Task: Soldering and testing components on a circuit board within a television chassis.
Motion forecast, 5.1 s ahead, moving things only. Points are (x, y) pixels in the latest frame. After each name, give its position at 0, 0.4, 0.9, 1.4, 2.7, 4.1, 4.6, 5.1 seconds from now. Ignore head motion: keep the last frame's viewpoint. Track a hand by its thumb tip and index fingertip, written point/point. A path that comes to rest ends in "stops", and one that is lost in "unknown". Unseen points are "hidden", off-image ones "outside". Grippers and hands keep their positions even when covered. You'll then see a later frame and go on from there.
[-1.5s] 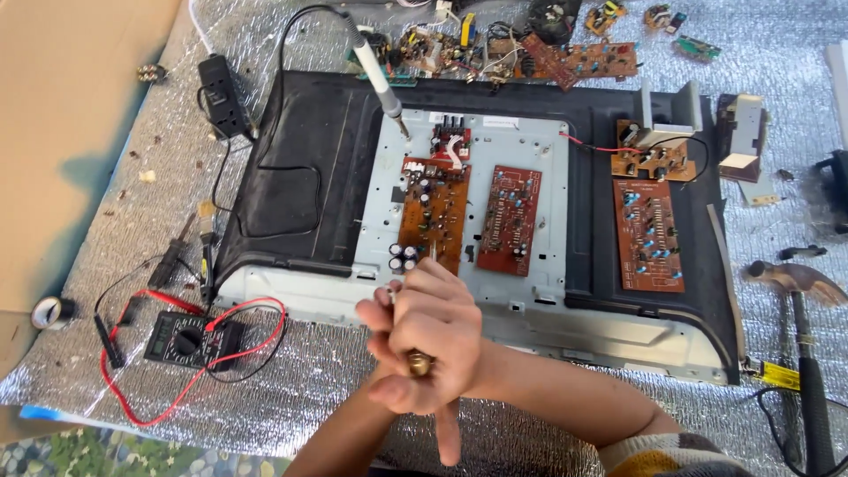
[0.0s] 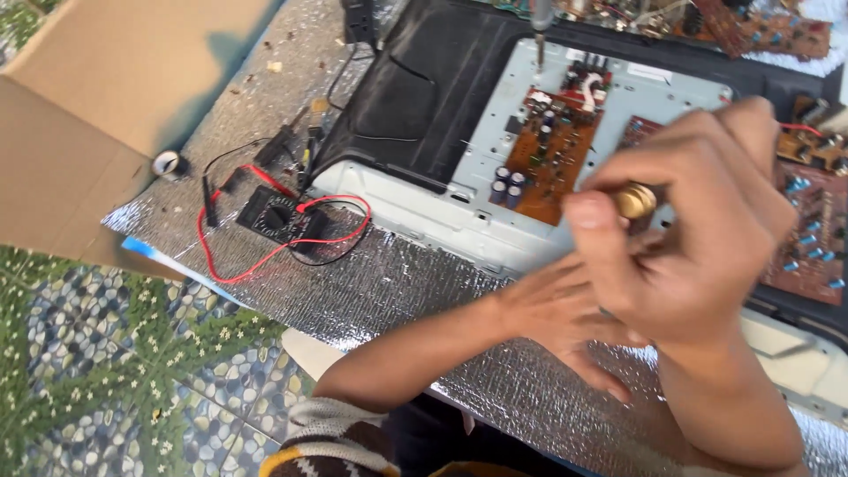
clear tester screwdriver with brass cap: (628, 205) (650, 182) (657, 188) (621, 163) (660, 69) (628, 107) (609, 137) (611, 137)
left hand: (622, 401)/(651, 332) (647, 396)/(673, 325) (632, 396)/(666, 328) (623, 391)/(638, 311) (540, 208)/(500, 145) (523, 213)/(525, 168) (528, 218)/(527, 167) (530, 218)/(526, 166)
right hand: (581, 198)/(600, 192) (603, 171)/(606, 182) (610, 179)/(607, 183) (582, 149)/(592, 166) (674, 28)/outside (656, 62)/(663, 55) (618, 128)/(643, 104) (621, 126)/(640, 114)

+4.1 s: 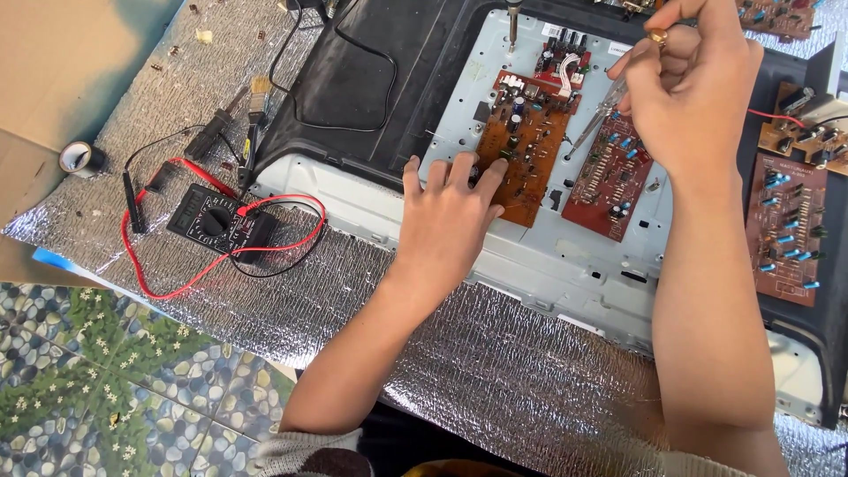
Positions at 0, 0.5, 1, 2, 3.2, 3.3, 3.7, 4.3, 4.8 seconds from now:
clear tester screwdriver with brass cap: (613, 97) (590, 129) stops
right hand: (647, 44)/(657, 36) (600, 119)/(629, 92) (604, 117)/(625, 103) (604, 115)/(615, 86) (599, 113)/(614, 71) (600, 113)/(614, 69) (596, 109)/(607, 69) (596, 108)/(610, 77) (599, 109)/(604, 77)

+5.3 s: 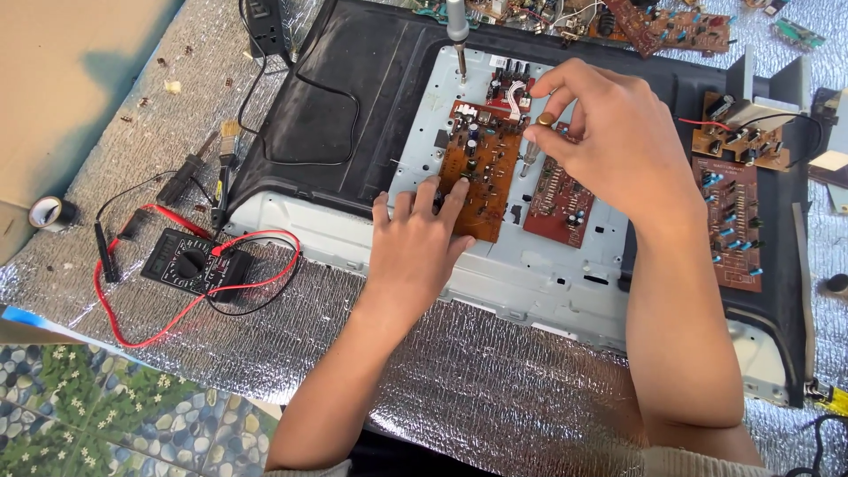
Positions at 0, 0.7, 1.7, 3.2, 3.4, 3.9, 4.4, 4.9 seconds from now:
clear tester screwdriver with brass cap: (534, 147) (532, 142) (558, 119) (351, 172) (360, 182) (350, 177) (375, 200) (644, 61)
left hand: (473, 241)/(459, 181) (475, 243)/(461, 179) (487, 226)/(450, 142) (476, 398)/(420, 264) (494, 387)/(427, 261) (498, 372)/(414, 249) (470, 395)/(415, 268) (518, 219)/(473, 139)
right hand: (533, 134)/(542, 99) (531, 128)/(538, 90) (572, 81)/(588, 77) (435, 262)/(398, 186) (447, 269)/(405, 189) (435, 258)/(400, 182) (467, 250)/(455, 173) (662, 30)/(691, 44)

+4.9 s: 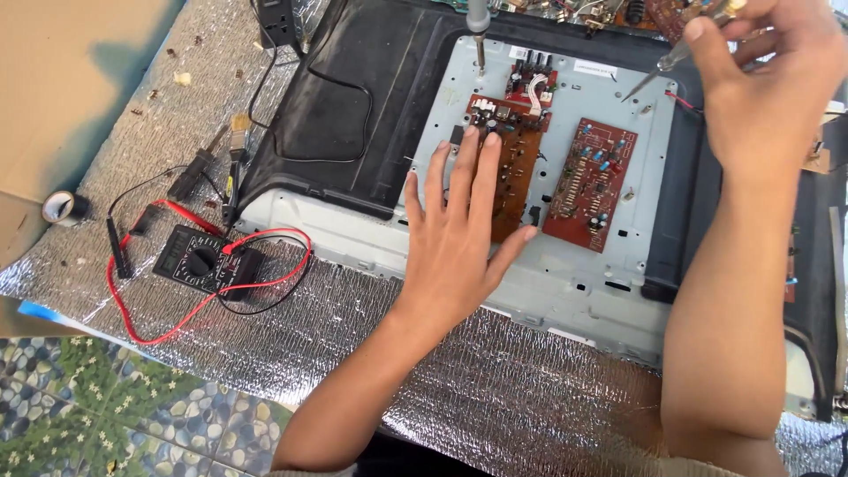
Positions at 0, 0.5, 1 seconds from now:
clear tester screwdriver with brass cap: (677, 54) (670, 55) (659, 56)
left hand: (536, 225)/(491, 142) (537, 239)/(511, 180) (543, 245)/(516, 189)
right hand: (699, 20)/(732, 36) (693, 29)/(707, 23) (691, 35)/(691, 10)

